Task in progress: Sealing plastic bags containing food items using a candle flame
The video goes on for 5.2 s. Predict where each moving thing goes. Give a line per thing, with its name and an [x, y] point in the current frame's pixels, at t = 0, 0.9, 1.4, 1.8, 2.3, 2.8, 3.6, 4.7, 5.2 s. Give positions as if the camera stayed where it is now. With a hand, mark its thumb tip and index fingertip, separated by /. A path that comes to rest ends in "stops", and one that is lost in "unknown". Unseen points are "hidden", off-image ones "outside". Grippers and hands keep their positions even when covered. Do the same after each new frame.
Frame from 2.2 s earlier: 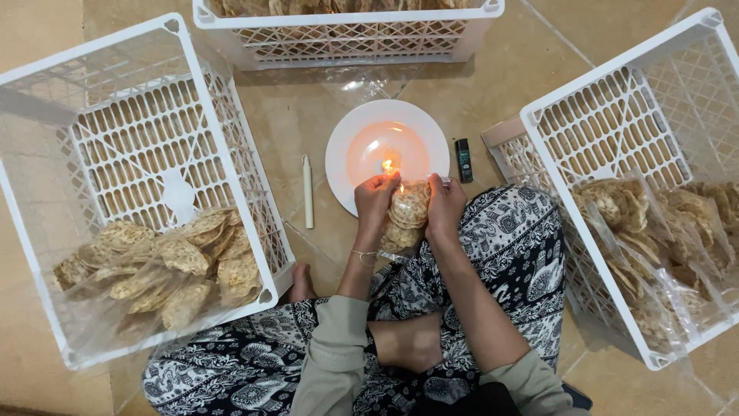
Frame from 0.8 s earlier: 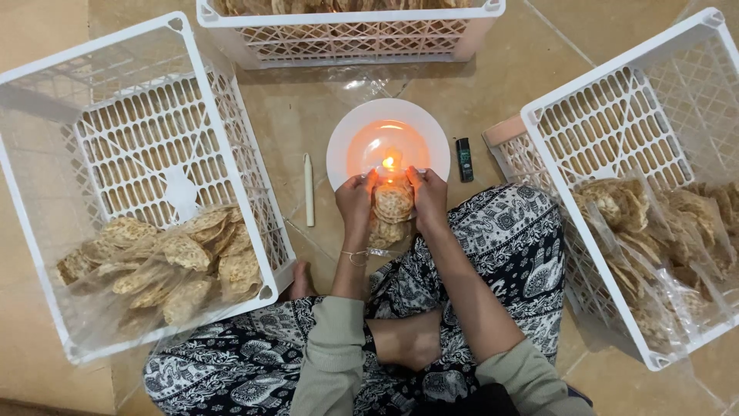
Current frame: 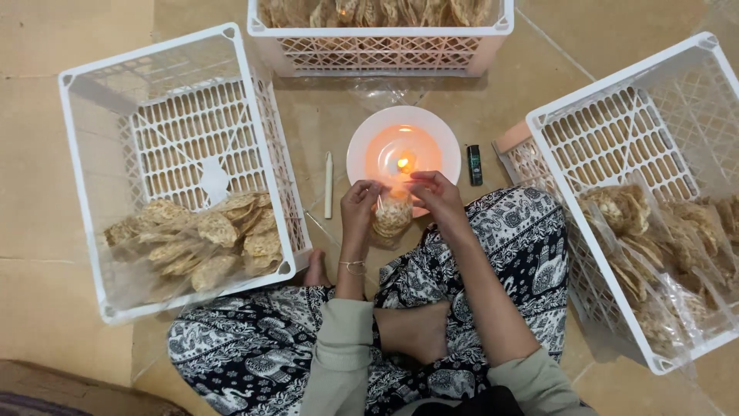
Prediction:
clear plastic bag of round chips: [391, 213] [391, 240] [396, 241] [398, 243] [397, 245] [396, 251] [396, 245] [677, 200] [662, 187]
left hand: [379, 181]/[379, 181] [381, 212]/[380, 212] [390, 212]/[390, 212] [393, 214]/[394, 214] [395, 216]/[396, 216] [394, 218]/[400, 220] [389, 217]/[388, 218] [587, 218]/[574, 189] [640, 208]/[627, 183]
right hand: [407, 188]/[411, 174] [389, 222]/[396, 185] [393, 214]/[394, 206] [390, 214]/[394, 203] [390, 215]/[388, 207] [384, 219]/[386, 204] [399, 245]/[397, 218] [686, 196]/[694, 178] [671, 187]/[664, 190]

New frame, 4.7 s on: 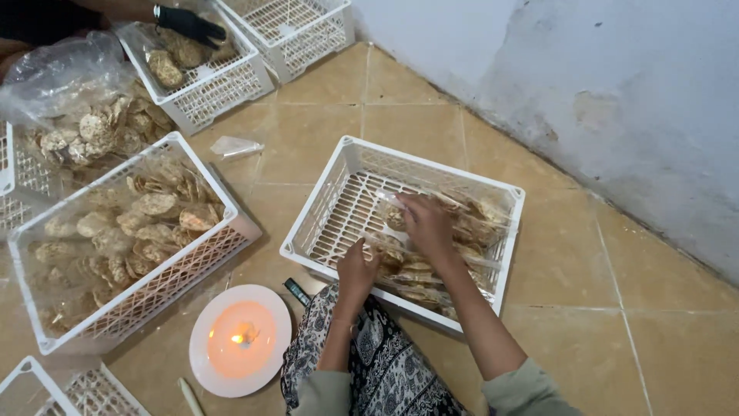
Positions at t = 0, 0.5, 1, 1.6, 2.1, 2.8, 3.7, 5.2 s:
clear plastic bag of round chips: [401, 216] [400, 208] [407, 196] [400, 196] [397, 185] [397, 199] [399, 204] [403, 203]
left hand: [383, 254]/[366, 239] [395, 231]/[381, 219] [391, 221]/[380, 206] [389, 221]/[380, 208] [385, 224]/[376, 209] [389, 229]/[378, 209] [376, 229]/[370, 212] [392, 235]/[389, 215]
right hand: [403, 211]/[396, 199] [403, 205]/[405, 208] [415, 185]/[406, 178] [421, 205]/[413, 196] [414, 190]/[411, 187] [404, 211]/[398, 188] [411, 213]/[409, 197] [410, 218]/[402, 192]

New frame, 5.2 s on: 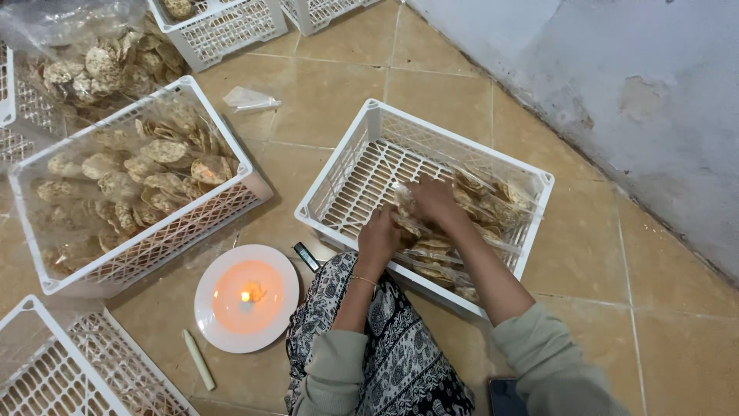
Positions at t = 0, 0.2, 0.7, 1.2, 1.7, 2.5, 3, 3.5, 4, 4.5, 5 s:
clear plastic bag of round chips: [408, 199] [408, 202] [410, 207] [411, 199] [413, 199] [419, 202] [414, 195] [399, 169] [398, 192] [414, 204] [411, 205]
left hand: [397, 231]/[395, 211] [397, 231]/[397, 212] [399, 231]/[396, 202] [393, 230]/[388, 201] [390, 227]/[388, 204] [369, 218]/[366, 192] [374, 225]/[372, 202] [399, 217]/[373, 170] [401, 210]/[370, 172] [408, 215]/[386, 207] [387, 216]/[385, 218]
right hand: [415, 214]/[407, 187] [413, 213]/[406, 191] [419, 220]/[412, 188] [409, 209]/[406, 183] [414, 216]/[416, 194] [414, 171]/[419, 159] [408, 203]/[411, 185] [423, 175]/[421, 151] [413, 202]/[404, 175] [420, 210]/[422, 194] [419, 203]/[422, 200]

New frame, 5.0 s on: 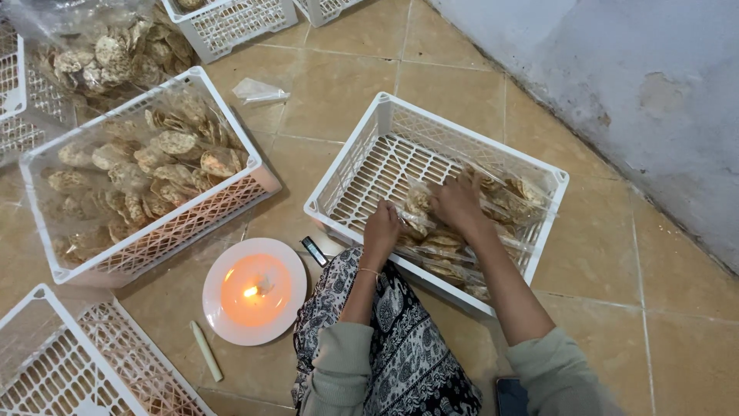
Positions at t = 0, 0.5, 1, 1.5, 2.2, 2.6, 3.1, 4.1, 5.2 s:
clear plastic bag of round chips: [423, 201] [425, 200] [426, 202] [424, 203] [421, 201] [401, 210] stops
clear plastic bag of round chips: hidden hidden hidden hidden hidden hidden outside [204, 412] outside
left hand: [398, 212]/[395, 214] [409, 204]/[394, 202] [396, 203]/[382, 195] [412, 232]/[410, 216] [416, 226]/[397, 202] [394, 215]/[377, 190] [235, 316]/[225, 299] outside [213, 408]/[190, 396]
right hand: [430, 200]/[434, 196] [431, 194]/[433, 192] [425, 198]/[429, 170] [431, 210]/[427, 194] [430, 201]/[426, 187] [416, 195]/[428, 174] [350, 248]/[342, 224] [259, 348]/[245, 334] [199, 407]/[186, 386]

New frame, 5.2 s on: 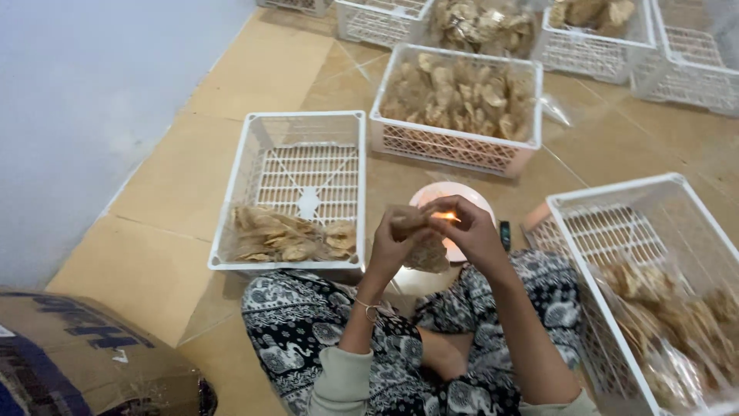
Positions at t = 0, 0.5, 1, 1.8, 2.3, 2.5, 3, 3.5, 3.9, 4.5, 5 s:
clear plastic bag of round chips: [423, 242] [424, 240] [408, 224] [404, 221] [406, 220] [402, 222] [411, 222] [409, 221] [408, 222] [406, 222] [406, 229]
left hand: [436, 229]/[415, 217] [415, 214]/[408, 206] [401, 217]/[404, 203] [405, 221]/[401, 206] [403, 228]/[400, 212] [398, 224]/[395, 215] [414, 228]/[402, 208] [411, 237]/[408, 210] [411, 236]/[412, 207] [411, 228]/[409, 218] [410, 246]/[407, 223]
right hand: [429, 222]/[429, 204] [436, 216]/[436, 204] [418, 218]/[423, 203] [404, 225]/[400, 215] [402, 223]/[416, 205] [405, 224]/[406, 206] [418, 228]/[419, 217] [417, 238]/[417, 223] [421, 243]/[419, 224] [418, 234]/[416, 224] [421, 245]/[417, 235]

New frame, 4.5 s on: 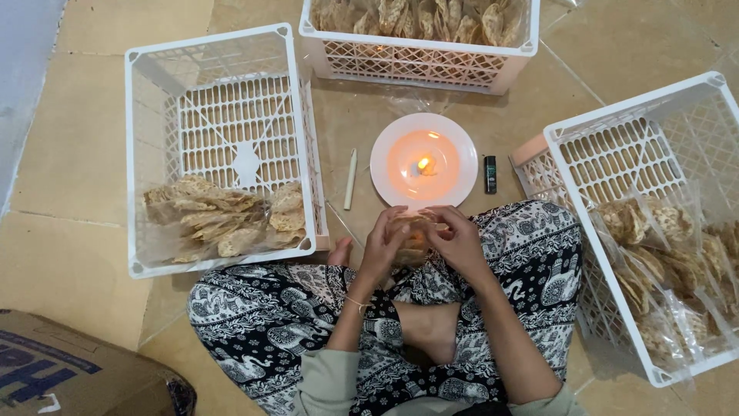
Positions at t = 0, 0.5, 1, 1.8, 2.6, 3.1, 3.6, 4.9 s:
left hand: [416, 228]/[413, 208] [412, 241]/[410, 208] [403, 227]/[411, 222] [408, 235]/[406, 213] [411, 233]/[404, 211] [416, 240]/[416, 225] [415, 228]/[412, 228] [412, 232]/[402, 226]
right hand: [424, 225]/[421, 212] [425, 236]/[421, 224] [421, 236]/[418, 222] [427, 236]/[430, 237] [423, 241]/[424, 238] [431, 236]/[428, 229] [432, 228]/[422, 224] [426, 243]/[435, 249]

